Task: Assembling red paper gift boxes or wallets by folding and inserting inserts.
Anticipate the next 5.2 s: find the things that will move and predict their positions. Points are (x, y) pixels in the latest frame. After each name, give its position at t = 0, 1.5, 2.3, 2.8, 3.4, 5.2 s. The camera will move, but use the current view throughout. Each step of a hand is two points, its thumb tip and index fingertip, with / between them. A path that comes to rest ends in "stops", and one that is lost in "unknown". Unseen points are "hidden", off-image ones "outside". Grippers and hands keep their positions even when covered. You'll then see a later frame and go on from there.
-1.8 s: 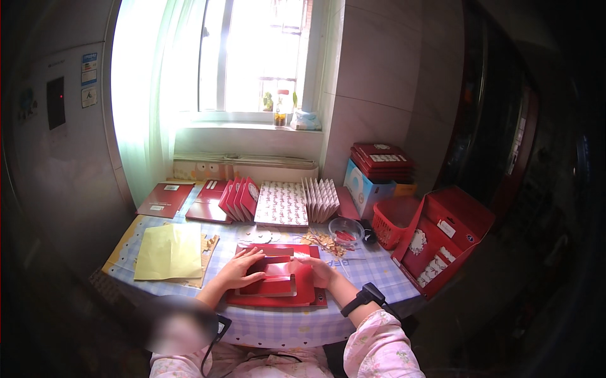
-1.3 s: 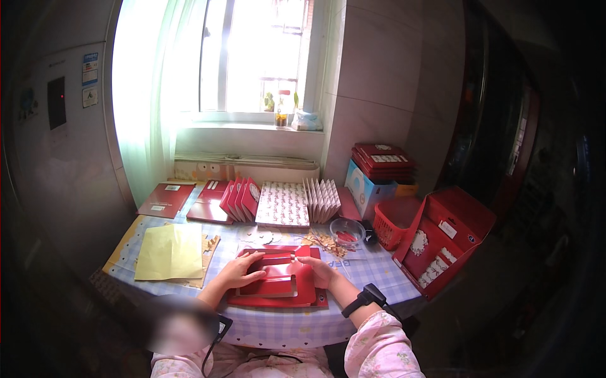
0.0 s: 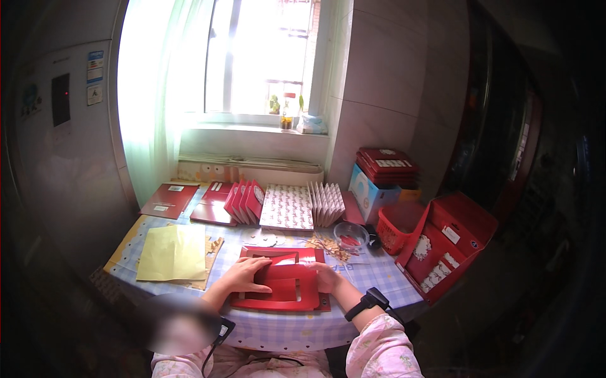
right hand: (306, 266)/(291, 269) (308, 265)/(292, 271) (311, 268)/(294, 274) (311, 267)/(293, 274) (305, 259)/(296, 261) (287, 272)/(296, 253)

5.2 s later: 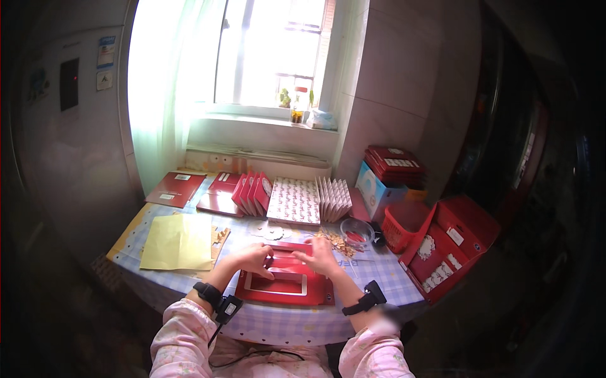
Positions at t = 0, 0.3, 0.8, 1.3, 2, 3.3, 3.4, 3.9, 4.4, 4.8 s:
left hand: (273, 279)/(271, 255) (274, 277)/(274, 251) (276, 277)/(277, 248) (277, 277)/(276, 253) (276, 275)/(274, 256) (265, 271)/(267, 260) (268, 269)/(269, 259) (270, 269)/(272, 259) (259, 264)/(258, 261) (263, 270)/(261, 255)
right hand: (293, 262)/(302, 245) (321, 240)/(330, 235) (313, 248)/(300, 251) (312, 248)/(297, 251) (296, 251)/(308, 231) (285, 273)/(282, 259) (285, 270)/(282, 258) (282, 270)/(281, 260) (282, 266)/(282, 263) (279, 270)/(278, 259)

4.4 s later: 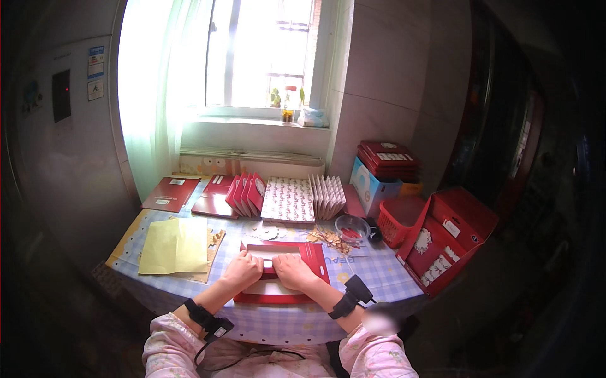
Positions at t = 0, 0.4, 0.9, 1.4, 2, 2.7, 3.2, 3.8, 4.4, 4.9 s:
red windowed gift box: (280, 273) (279, 273) (278, 273) (279, 273) (280, 278) (294, 276) stops
red card with white doily: (234, 194) (234, 194) (234, 194) (234, 194) (234, 194) (234, 194) (238, 190) (253, 177) (233, 250) (228, 247)
red folded card: hidden hidden hidden hidden hidden hidden (245, 191) (261, 182) (249, 255) (242, 269)
left hand: (255, 267)/(253, 264) (259, 273)/(257, 258) (275, 289)/(259, 256) (277, 292)/(260, 258) (242, 260)/(233, 247) (241, 250)/(233, 239) (246, 199)/(241, 197) (247, 188)/(244, 188) (228, 286)/(227, 284) (226, 280)/(229, 270)

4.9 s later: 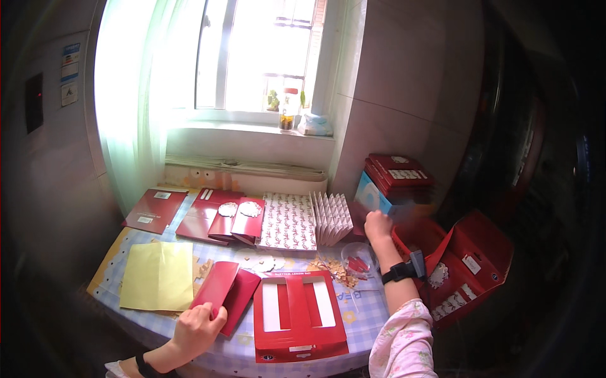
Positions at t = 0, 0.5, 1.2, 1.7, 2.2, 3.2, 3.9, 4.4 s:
red card with white doily: (215, 291) (191, 268) (196, 287) (221, 294) (221, 293) (215, 300) (218, 301) (208, 314)
red folded card: (239, 301) (239, 301) (239, 301) (239, 301) (216, 319) (211, 266) hidden hidden
dark red envelopes: (358, 216) (311, 220) (222, 272) hidden hidden hidden hidden hidden
left hand: (215, 321)/(218, 312) (173, 288)/(169, 271) (208, 307)/(210, 289) (204, 302)/(200, 287) (221, 309)/(216, 274) (218, 306)/(203, 276) (230, 307)/(221, 287) (223, 313)/(215, 296)
right hand: (371, 219)/(371, 220) (333, 243)/(333, 239) (250, 311)/(244, 302) (239, 299)/(242, 289) (227, 298)/(238, 284) (222, 311)/(237, 273) (235, 304)/(231, 286) (231, 310)/(224, 299)

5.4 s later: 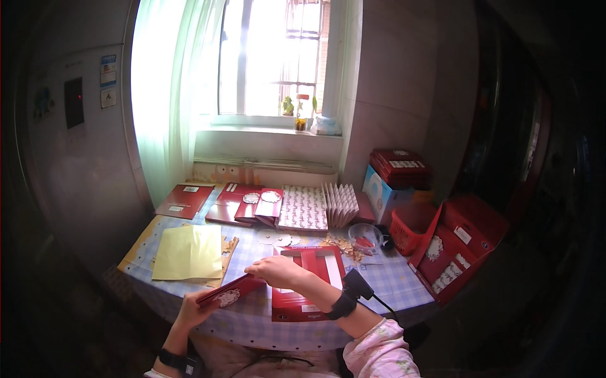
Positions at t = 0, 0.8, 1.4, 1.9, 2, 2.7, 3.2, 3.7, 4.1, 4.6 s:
red windowed gift box: (310, 281) (310, 281) (310, 281) (310, 281) (310, 281) (275, 295) (273, 298) (272, 299) (273, 296) (274, 294)
red card with white doily: (230, 292) (226, 293) (239, 312) (248, 321) (246, 322) (232, 337) (236, 324) (233, 329) stops
left hand: (219, 303)/(217, 293) (210, 307)/(207, 297) (223, 329)/(225, 306) (230, 335)/(229, 317) (228, 333)/(228, 316) (212, 339)/(219, 326) (220, 325)/(226, 314) (217, 332)/(220, 319) (222, 340)/(222, 325) (223, 339)/(225, 323)
right hand: (258, 277)/(248, 272) (251, 274)/(251, 255) (257, 297)/(254, 288) (281, 307)/(276, 289) (303, 284)/(289, 266) (287, 295)/(269, 284) (280, 294)/(265, 286) (277, 297)/(263, 286) (277, 295)/(264, 282) (278, 293)/(267, 278)

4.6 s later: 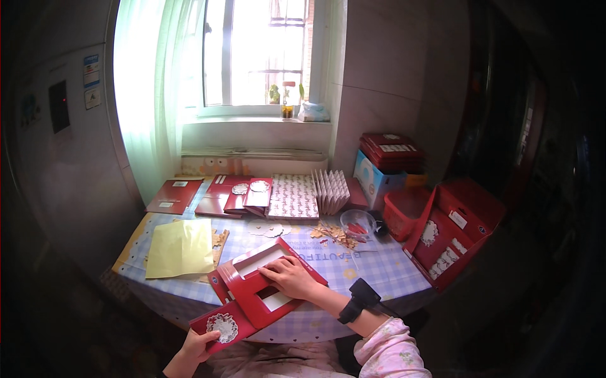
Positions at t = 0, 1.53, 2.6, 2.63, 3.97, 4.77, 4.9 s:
red windowed gift box: (268, 285) (268, 285) (252, 259) (251, 259) (251, 259) (252, 253) (254, 253)
red card with white doily: (231, 324) (228, 312) (256, 290) (256, 290) (271, 286) (271, 280) (272, 280)
left hand: (220, 334)/(221, 318) (213, 317)/(218, 305) (236, 307)/(235, 294) (238, 306)/(236, 293) (264, 293)/(266, 275) (246, 296)/(246, 291) (246, 295)/(246, 291)
right hand: (272, 284)/(260, 270) (271, 284)/(255, 273) (304, 240)/(289, 242) (304, 240)/(288, 242) (302, 240)/(290, 242) stops

